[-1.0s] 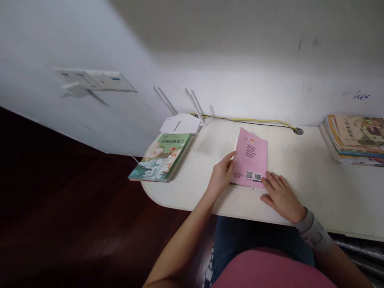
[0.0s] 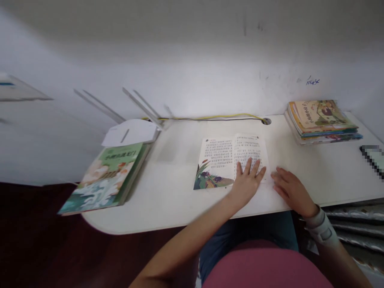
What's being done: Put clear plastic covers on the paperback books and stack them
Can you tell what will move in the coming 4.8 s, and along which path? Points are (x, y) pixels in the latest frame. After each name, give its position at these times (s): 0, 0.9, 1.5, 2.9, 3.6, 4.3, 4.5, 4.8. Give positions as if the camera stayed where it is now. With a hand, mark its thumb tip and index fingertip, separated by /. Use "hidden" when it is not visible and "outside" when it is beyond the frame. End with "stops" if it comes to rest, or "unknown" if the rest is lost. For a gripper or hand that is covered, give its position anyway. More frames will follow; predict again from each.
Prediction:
pink paperback book: (233, 162) (232, 159) (232, 160) (232, 162) (236, 163) (239, 167) stops
left hand: (257, 179)/(266, 169) (218, 180)/(202, 162) (253, 178)/(264, 169) (257, 182)/(264, 175) (261, 184)/(268, 176) (265, 188)/(271, 179) stops
right hand: (276, 186)/(272, 176) (249, 189)/(246, 176) (271, 183)/(271, 169) (271, 189)/(275, 171) (270, 191)/(279, 167) (269, 191)/(278, 168) (269, 190)/(277, 168) (271, 189)/(276, 171)

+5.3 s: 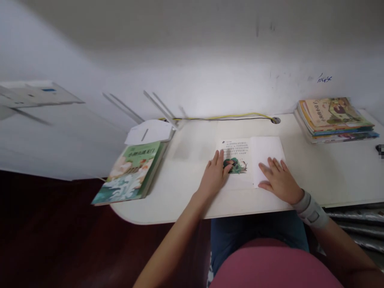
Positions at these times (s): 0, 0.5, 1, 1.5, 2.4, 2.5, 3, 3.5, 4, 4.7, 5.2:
clear plastic book cover: (250, 164) (249, 165) (251, 162) (252, 161) (252, 161) (253, 162) (253, 161) (255, 161) stops
left hand: (229, 165)/(223, 151) (226, 174)/(214, 156) (228, 175)/(220, 159) (244, 173)/(241, 156) (235, 176)/(225, 159) (235, 176)/(226, 159) (239, 179)/(227, 160) (251, 172)/(245, 158) (234, 172)/(224, 158) (235, 173)/(225, 160) (252, 173)/(247, 160)
right hand: (259, 186)/(261, 166) (259, 186)/(260, 166) (262, 184)/(264, 165) (257, 188)/(255, 170) (253, 188)/(252, 170) unknown

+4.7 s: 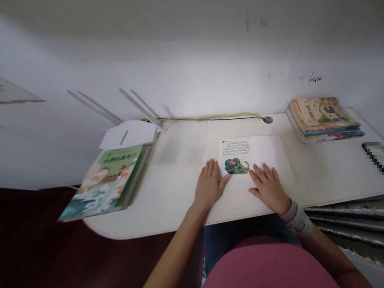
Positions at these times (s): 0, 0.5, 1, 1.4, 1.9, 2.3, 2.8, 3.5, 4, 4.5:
pink paperback book: (251, 162) (251, 162) (252, 162) (253, 162) (256, 162) (258, 162) (258, 163) (275, 169) (274, 163) (274, 163)
clear plastic book cover: (250, 162) (250, 162) (250, 162) (251, 162) (252, 162) (254, 162) (252, 163) (245, 172) (242, 169) (242, 166)
left hand: (228, 176)/(216, 163) (245, 176)/(240, 162) (233, 175)/(224, 160) (235, 177)/(225, 161) (234, 178)/(225, 160) (232, 176)/(223, 160) (217, 167)/(216, 170) (221, 164)/(217, 169) (251, 182)/(247, 166) (266, 192)/(256, 170)
right hand: (251, 188)/(249, 172) (249, 188)/(250, 169) (250, 189)/(253, 168) (252, 188)/(255, 168) (255, 187)/(257, 168) (257, 187)/(259, 168) (257, 186)/(259, 168) (292, 168)/(287, 154) (290, 161)/(291, 151) (301, 161)/(292, 153)

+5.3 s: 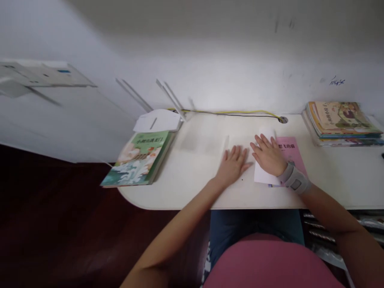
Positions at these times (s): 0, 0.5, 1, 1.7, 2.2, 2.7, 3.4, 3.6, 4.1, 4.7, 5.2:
pink paperback book: (280, 161) (273, 160) (273, 161) (274, 163) (274, 163) (273, 163) (270, 163) (270, 163) (270, 163) (268, 165) (267, 165)
clear plastic book cover: (247, 161) (242, 161) (242, 162) (241, 163) (242, 163) (245, 163) (248, 163) (250, 164) (252, 164) (256, 166) (259, 166)
left hand: (250, 166)/(246, 152) (243, 162)/(236, 147) (248, 166)/(238, 148) stops
right hand: (254, 153)/(251, 144) (246, 152)/(241, 141) (259, 141)/(261, 134) (258, 144)/(259, 140) (257, 145)/(257, 140) (252, 144)/(253, 136) (252, 160)/(256, 145) (256, 155)/(258, 141) (254, 160)/(259, 143) (248, 162)/(253, 146) (247, 182)/(254, 160)

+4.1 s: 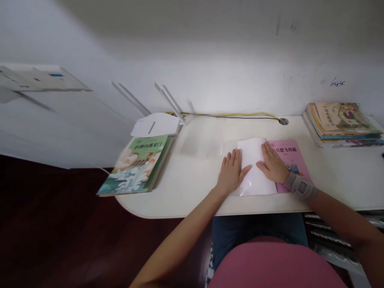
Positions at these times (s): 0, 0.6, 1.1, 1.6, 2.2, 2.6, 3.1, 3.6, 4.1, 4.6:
pink paperback book: (273, 166) (271, 167) (269, 167) (269, 171) (265, 170) (262, 169) (266, 162) (268, 162) (267, 163) (265, 163)
clear plastic book cover: (255, 167) (259, 169) (262, 169) (262, 172) (265, 170) (262, 169) (267, 160) (267, 162) stops
left hand: (249, 167)/(238, 151) (224, 168)/(216, 160) (222, 175)/(220, 182) (225, 172)/(219, 179) (274, 178)/(270, 158) (243, 144)/(240, 145) (247, 139)/(246, 139) (274, 158)/(266, 145) (268, 161)/(268, 147) (250, 153)/(240, 144)
right hand: (256, 163)/(261, 145) (250, 165)/(255, 149) (250, 186)/(256, 162) (248, 208)/(254, 177) (291, 176)/(283, 175) (289, 152)/(288, 154) (290, 146)/(287, 144) (287, 141)/(284, 136) (263, 160)/(263, 146) (276, 154)/(274, 145)

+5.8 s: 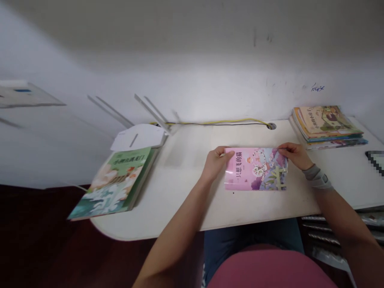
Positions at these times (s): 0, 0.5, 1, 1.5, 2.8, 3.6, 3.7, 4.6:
pink paperback book: (256, 169) (255, 172) (255, 172) (256, 175) (323, 117) (326, 118) stops
clear plastic book cover: (256, 169) (255, 172) (255, 172) (256, 175) (323, 117) (326, 118) stops
clear plastic book cover: hidden hidden hidden hidden hidden (192, 146) (190, 149) (239, 151)
left hand: (234, 153)/(232, 156) (233, 156)/(231, 152) (238, 154)/(234, 154) (234, 158)/(233, 166) (307, 114)/(306, 116) (204, 155)/(202, 149) (197, 161)/(193, 153) (249, 169)/(247, 176)
right hand: (279, 151)/(277, 151) (275, 151)/(276, 148) (275, 166)/(277, 153) (275, 166)/(277, 155) (278, 159)/(274, 155) (280, 161)/(276, 155) (280, 162)/(276, 156) (263, 171)/(269, 152)

